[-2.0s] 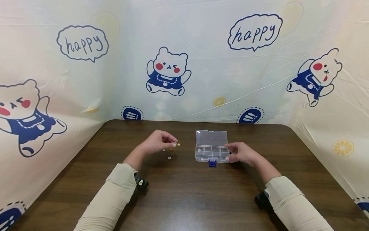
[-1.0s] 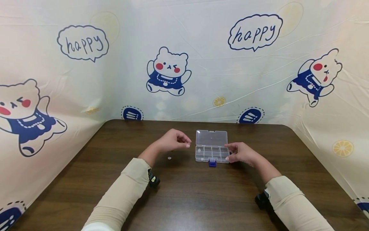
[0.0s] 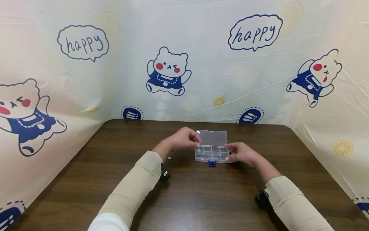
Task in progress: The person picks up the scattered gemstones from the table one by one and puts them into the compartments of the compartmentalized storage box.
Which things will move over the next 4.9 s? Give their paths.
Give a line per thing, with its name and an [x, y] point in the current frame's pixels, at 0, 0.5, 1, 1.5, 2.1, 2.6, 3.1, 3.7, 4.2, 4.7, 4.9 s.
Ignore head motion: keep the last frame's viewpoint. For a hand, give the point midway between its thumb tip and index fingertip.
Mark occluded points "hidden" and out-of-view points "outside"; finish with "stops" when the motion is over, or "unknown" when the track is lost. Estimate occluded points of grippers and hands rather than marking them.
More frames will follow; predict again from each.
pale pink gemstone: [198, 144] [203, 145] [206, 146] [208, 153] stops
left hand: [195, 145] [198, 146] [201, 147] [201, 147] [196, 142] [190, 140] [184, 139] [178, 140] [172, 141] [165, 142] [162, 142]

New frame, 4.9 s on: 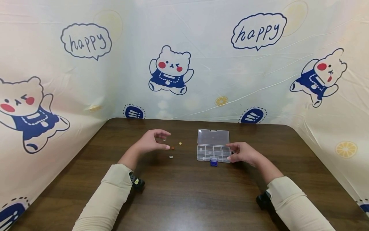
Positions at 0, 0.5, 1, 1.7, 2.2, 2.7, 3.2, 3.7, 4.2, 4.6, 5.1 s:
left hand: [164, 141] [160, 143] [161, 149] [160, 149] [161, 152] [160, 152] [161, 151] [163, 153] [161, 151] [164, 150] [168, 147]

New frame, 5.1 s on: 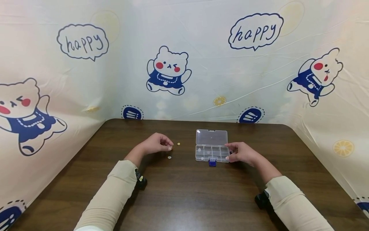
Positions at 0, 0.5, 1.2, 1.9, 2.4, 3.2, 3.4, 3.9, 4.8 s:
pale greenish-white gemstone: [170, 148] [174, 146] [181, 143] [189, 142] [195, 143] [204, 147] [206, 148] [207, 151] [207, 152]
left hand: [166, 148] [170, 145] [178, 143] [186, 142] [191, 143] [199, 147] [201, 149] [203, 152] [203, 153]

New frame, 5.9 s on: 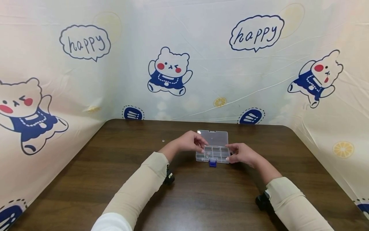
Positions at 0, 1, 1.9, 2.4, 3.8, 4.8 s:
left hand: [200, 149] [191, 149] [180, 144] [172, 144] [162, 142] [160, 142]

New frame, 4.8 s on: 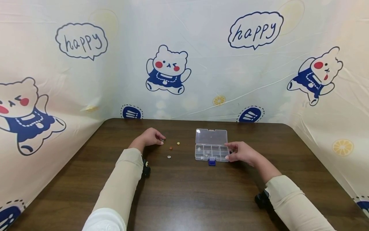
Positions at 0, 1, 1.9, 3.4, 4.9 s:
small whitish gemstone: [162, 141] [162, 141] [165, 138] [177, 139] [194, 140]
left hand: [158, 142] [157, 143] [160, 139] [173, 140] [191, 141]

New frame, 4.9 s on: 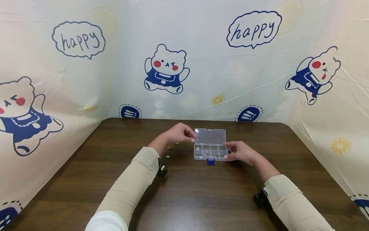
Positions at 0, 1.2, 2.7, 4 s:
small whitish gemstone: [193, 140] [207, 139] [214, 146] hidden
left hand: [190, 140] [203, 139] [209, 146] [202, 142]

